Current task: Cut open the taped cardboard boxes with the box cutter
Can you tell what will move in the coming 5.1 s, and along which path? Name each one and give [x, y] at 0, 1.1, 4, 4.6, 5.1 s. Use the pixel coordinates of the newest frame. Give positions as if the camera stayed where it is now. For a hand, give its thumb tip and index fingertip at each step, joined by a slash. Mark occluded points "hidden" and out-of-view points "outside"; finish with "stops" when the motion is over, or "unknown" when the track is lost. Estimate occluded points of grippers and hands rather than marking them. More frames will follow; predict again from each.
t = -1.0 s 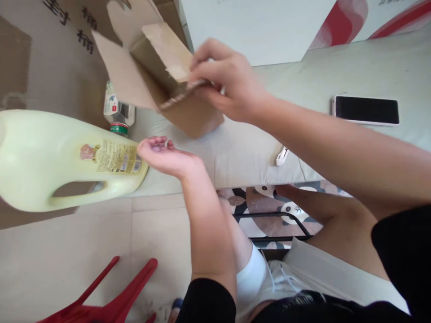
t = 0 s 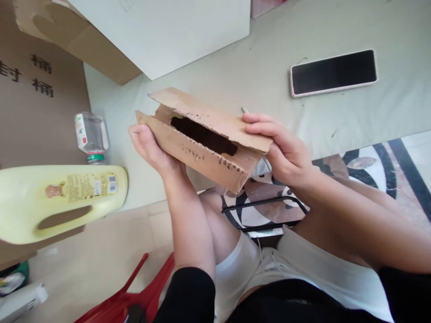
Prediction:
small brown cardboard box: hidden [202, 142] [213, 113] [207, 112] [212, 117]
white box cutter: [244, 111] [244, 111] [244, 111] [256, 131] [294, 80]
right hand: [262, 147]/[243, 129] [258, 163]/[243, 146] [243, 170]/[227, 134] [262, 141]/[260, 125] [283, 119]/[292, 92]

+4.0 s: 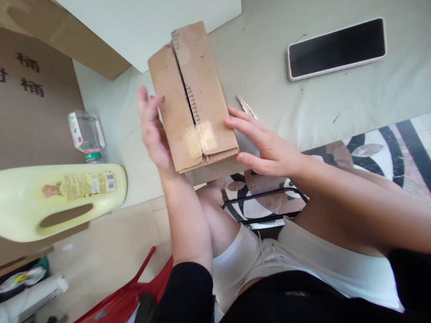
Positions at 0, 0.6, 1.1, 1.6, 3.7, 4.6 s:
small brown cardboard box: [193, 99] [193, 98] [203, 97] [203, 96] [185, 92] [173, 99]
white box cutter: [247, 109] [252, 121] [286, 59] [294, 146] [301, 95] [257, 111]
left hand: [139, 115]/[153, 101] [162, 121]/[169, 109] [176, 124]/[183, 108] [177, 124]/[185, 106] [157, 144]/[141, 120] [157, 147]/[142, 149]
right hand: [236, 162]/[218, 124] [259, 132]/[256, 114] [277, 105]/[287, 73] [268, 151]/[259, 139] [275, 138]/[276, 98] [251, 140]/[248, 120]

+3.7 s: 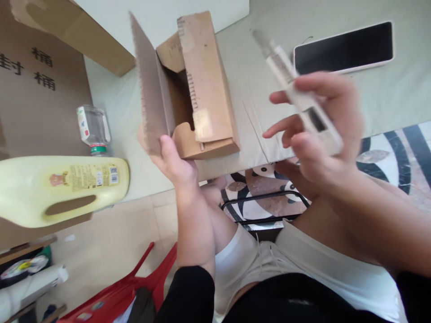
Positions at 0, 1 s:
small brown cardboard box: [189, 90] [178, 97]
white box cutter: [300, 94] [259, 111]
left hand: [160, 138]/[146, 115] [160, 143]/[145, 145]
right hand: [274, 137]/[277, 97] [252, 139]/[250, 120]

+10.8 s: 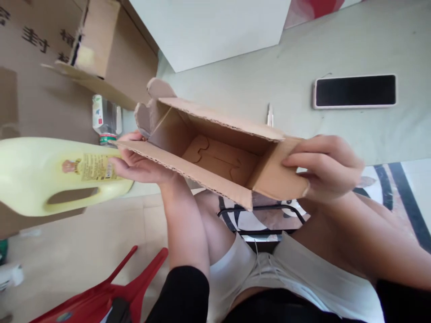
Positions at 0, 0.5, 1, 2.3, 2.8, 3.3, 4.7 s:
small brown cardboard box: [212, 148] [229, 139] [229, 147] [211, 82] [238, 111] [223, 124] [234, 123]
white box cutter: [270, 116] [270, 116] [270, 116] [270, 116] [270, 116] [270, 116] [330, 162]
left hand: [79, 174]/[139, 150] [117, 168]/[178, 140] [167, 143]/[162, 129] [168, 131]/[183, 131] [203, 138]/[202, 131] [198, 142]/[195, 116] [207, 137]/[204, 114]

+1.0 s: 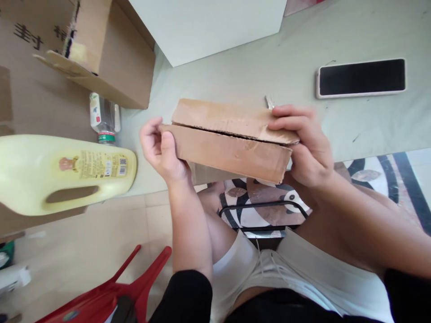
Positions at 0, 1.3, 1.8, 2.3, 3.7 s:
small brown cardboard box: [229, 142] [209, 75] [237, 104] [222, 118] [234, 117]
white box cutter: [269, 103] [269, 103] [269, 103] [269, 103] [340, 146]
left hand: [164, 136]/[160, 123] [166, 125]/[181, 126] [202, 132]/[201, 126] [197, 134]/[193, 108] [207, 129]/[203, 106]
right hand: [286, 144]/[267, 129] [259, 161]/[252, 111] [276, 139]/[263, 120] [270, 141]/[256, 119] [273, 149]/[277, 134]

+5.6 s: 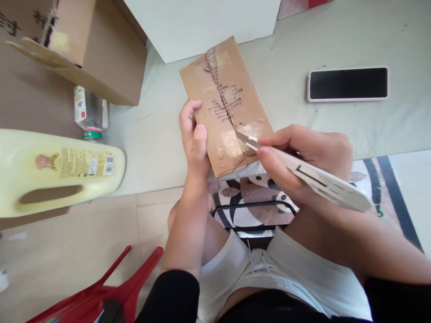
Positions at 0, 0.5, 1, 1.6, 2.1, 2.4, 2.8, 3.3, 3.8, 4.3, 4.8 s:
small brown cardboard box: hidden [226, 105] [225, 105] [228, 104] [228, 104] [228, 104] [227, 103] [230, 101] [236, 103] [230, 115] [232, 99]
white box cutter: [306, 172] [305, 172] [308, 174] [336, 178] [345, 181] [328, 178] [342, 181] [311, 173] [345, 181] [331, 148] [322, 125]
right hand: [257, 150]/[258, 153] [258, 152]/[257, 154] [258, 154]/[255, 158] [277, 154]/[276, 166] [278, 154]/[276, 168] [268, 156]/[266, 166] [278, 156]/[278, 169] [255, 158]/[255, 160] [279, 154]/[279, 169] unknown

